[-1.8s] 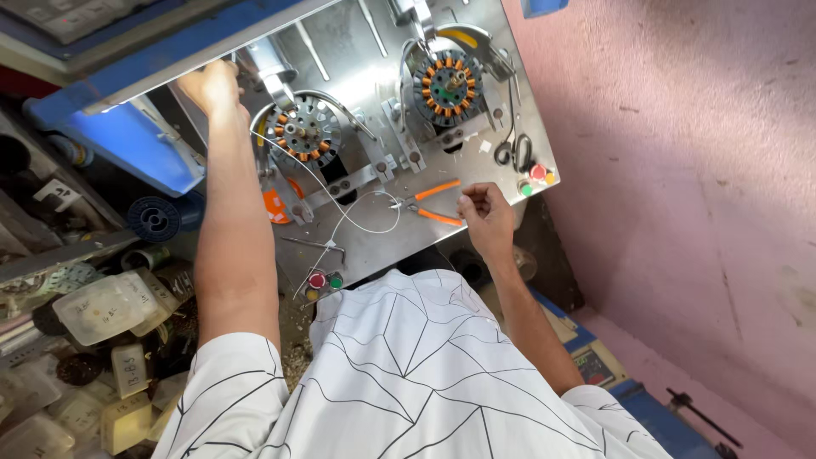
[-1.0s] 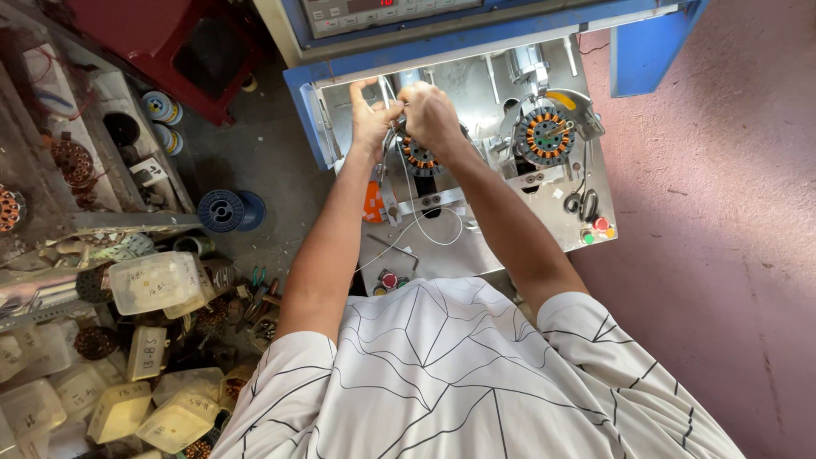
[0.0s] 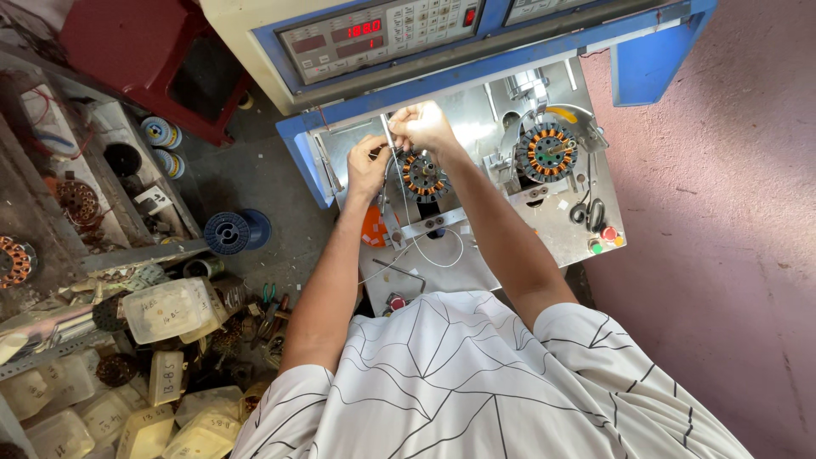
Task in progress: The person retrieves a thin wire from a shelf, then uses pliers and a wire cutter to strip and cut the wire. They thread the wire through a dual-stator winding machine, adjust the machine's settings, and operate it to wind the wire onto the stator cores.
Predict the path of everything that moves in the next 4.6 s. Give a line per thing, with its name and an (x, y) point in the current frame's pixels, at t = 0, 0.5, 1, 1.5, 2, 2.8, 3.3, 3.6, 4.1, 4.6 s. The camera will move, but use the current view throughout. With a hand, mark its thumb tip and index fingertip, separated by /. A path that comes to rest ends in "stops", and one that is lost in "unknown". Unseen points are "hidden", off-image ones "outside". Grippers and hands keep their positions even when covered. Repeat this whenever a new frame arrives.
left hand: (390, 144)/(394, 137) (406, 123)/(411, 110) (417, 118)/(420, 109) (418, 127)/(422, 124) (410, 130)/(412, 125) (411, 129)/(413, 119) (410, 129)/(411, 129) (408, 127)/(412, 127) (413, 132)/(413, 128) (409, 124)/(412, 123)
right hand: (393, 127)/(392, 129) (411, 118)/(413, 118) (438, 121)/(437, 118) (488, 185)/(486, 184) (554, 214)/(552, 213) (410, 133)/(411, 134) (424, 130)/(424, 131) (430, 130)/(432, 132) (422, 123)/(423, 124) (419, 132)/(422, 133)

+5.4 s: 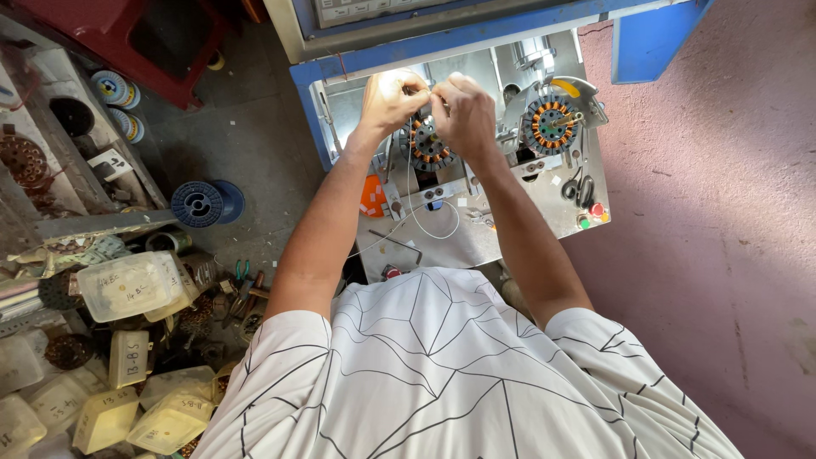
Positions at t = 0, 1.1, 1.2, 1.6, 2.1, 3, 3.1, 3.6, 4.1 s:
left hand: (424, 93)/(424, 95) (424, 77)/(423, 65) (424, 80)/(417, 70) (422, 78)/(420, 66) (423, 78)/(424, 65) (423, 88)/(419, 81) (424, 86)/(420, 80) (422, 88)/(423, 86) (418, 87)/(420, 91)
right hand: (437, 97)/(436, 99) (432, 90)/(438, 67) (431, 87)/(437, 66) (426, 83)/(426, 73) (430, 81)/(428, 71) (448, 73)/(451, 74) (448, 76)/(451, 76) (443, 84)/(444, 82) (432, 100)/(429, 98)

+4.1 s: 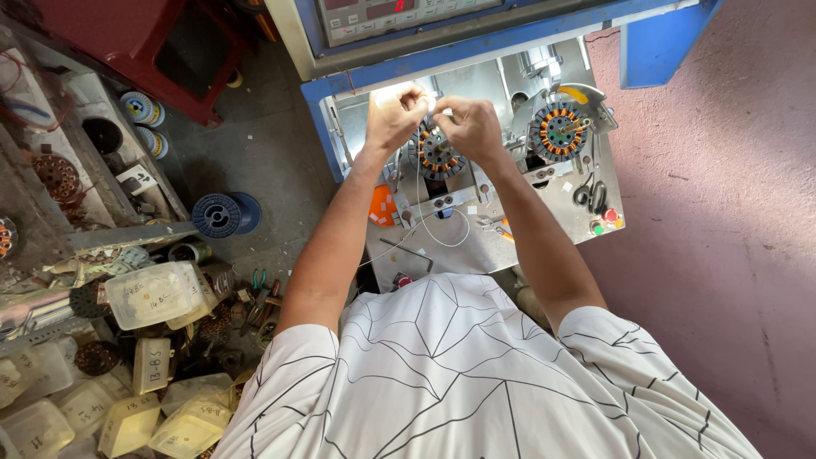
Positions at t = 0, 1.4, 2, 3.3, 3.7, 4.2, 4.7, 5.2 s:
thin white wire sleeve: (437, 235) (438, 245) (420, 251) (422, 280) (412, 274) (413, 279) (437, 286) (431, 284)
left hand: (423, 98)/(426, 102) (432, 153)/(418, 134) (406, 210)/(397, 203) (401, 306)/(402, 300) (398, 291)/(394, 294) (397, 298)/(395, 300) (400, 310)/(398, 313) (415, 312)/(406, 316)
right hand: (437, 110)/(435, 108) (445, 137)/(433, 118) (434, 286)/(427, 285) (427, 299)/(419, 301) (432, 265)/(421, 267) (428, 269)/(417, 271) (430, 312)/(421, 311) (436, 299)/(429, 302)

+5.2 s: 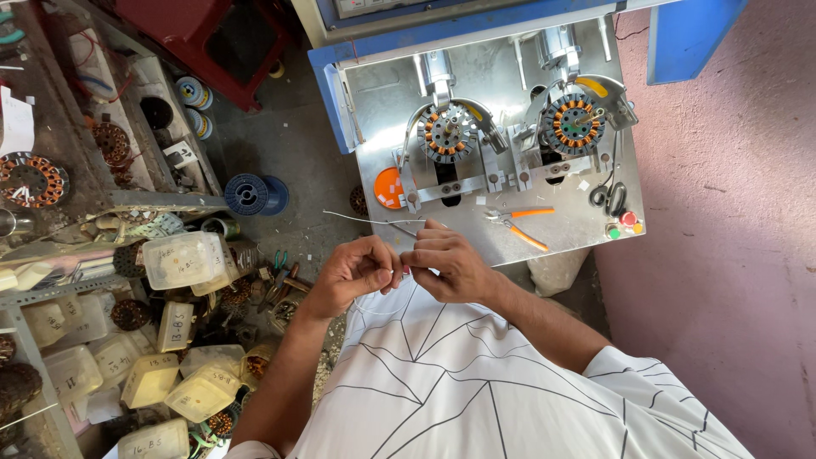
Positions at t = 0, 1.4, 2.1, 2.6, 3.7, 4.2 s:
thin white wire sleeve: (411, 249) (446, 240) hidden hidden hidden hidden
left hand: (390, 273)/(383, 276) (373, 258)/(372, 259) outside (29, 179)/outside (392, 198)/(399, 204) (411, 246)/(418, 249)
right hand: (416, 266)/(407, 266) (456, 270)/(452, 268) (460, 248)/(457, 244) (441, 269)/(439, 263) (438, 260)/(432, 242) (407, 283)/(397, 259)

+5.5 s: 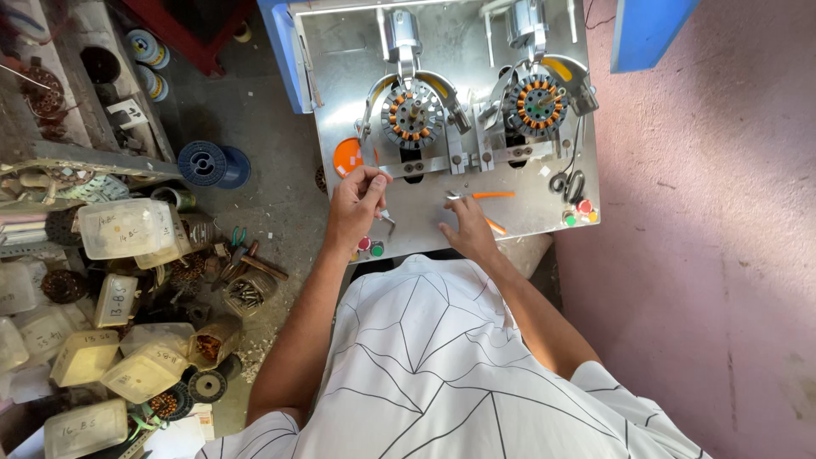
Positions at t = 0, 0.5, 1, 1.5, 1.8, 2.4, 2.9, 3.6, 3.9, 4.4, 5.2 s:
orange-handled wire cutters: (479, 207) (476, 201) (476, 202) (488, 200) (503, 199) (501, 195) (505, 199) (485, 214) (467, 227) (442, 238) (410, 186)
thin copper wire piece: (389, 177) (420, 136) (420, 132) (401, 142) (388, 125) (398, 131) (400, 130) (406, 139) (409, 140) (413, 132) (406, 138)
left hand: (383, 176)/(389, 181) (414, 137)/(418, 139) (416, 131)/(415, 135) (400, 146)/(393, 146) (387, 131)/(376, 122) (399, 139)/(391, 130) (395, 140)/(391, 129) (401, 149)/(404, 138) (406, 145)/(405, 141) (406, 139)/(407, 140) (399, 135)/(400, 131)
right hand: (442, 227)/(448, 207) (476, 222)/(483, 197) (487, 224)/(486, 198) (494, 219)/(503, 213) (504, 211)/(505, 209) (498, 216)/(499, 213) (496, 220)/(500, 218) (481, 237)/(489, 231) (458, 250)/(468, 244) (433, 260)/(442, 257) (400, 194)/(395, 203)

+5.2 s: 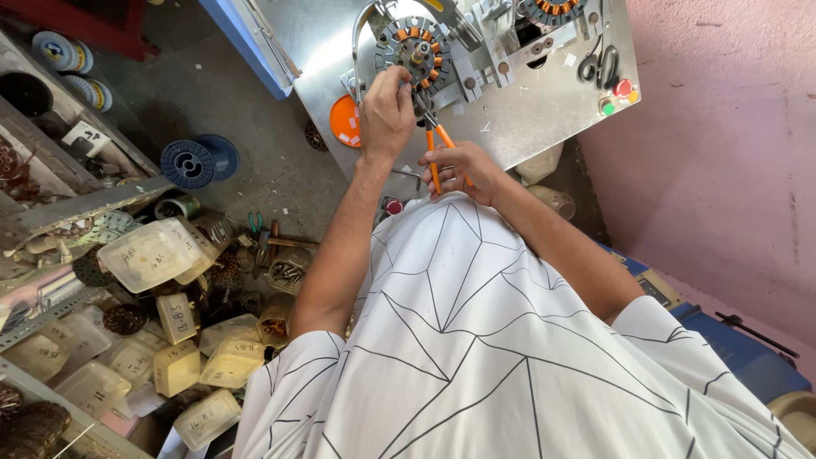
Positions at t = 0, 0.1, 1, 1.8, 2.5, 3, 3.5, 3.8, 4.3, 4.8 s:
orange-handled wire cutters: (436, 140) (433, 140) (429, 136) (439, 144) (526, 142) (556, 124) (538, 139) (528, 150) (485, 146) (493, 134)
thin copper wire piece: (414, 84) (412, 83) (408, 82) (393, 113) (410, 109) (416, 109) (405, 117) (416, 146) (448, 141) (450, 142)
left hand: (405, 82)/(405, 77) (405, 82)/(405, 77) (403, 83)/(402, 79) (402, 117)/(400, 115) (410, 103)/(407, 89) (411, 104)/(391, 82) (399, 115)/(403, 115) (413, 148)/(420, 146) (438, 145)/(438, 148) (446, 141)/(447, 148)
right hand: (429, 155)/(422, 163) (425, 152)/(420, 161) (410, 148)/(420, 158) (426, 170)/(435, 170) (519, 169)/(522, 160) (556, 151)/(565, 137) (547, 164)/(551, 137) (532, 174)/(541, 150) (486, 176)/(490, 142) (493, 150)/(496, 108)

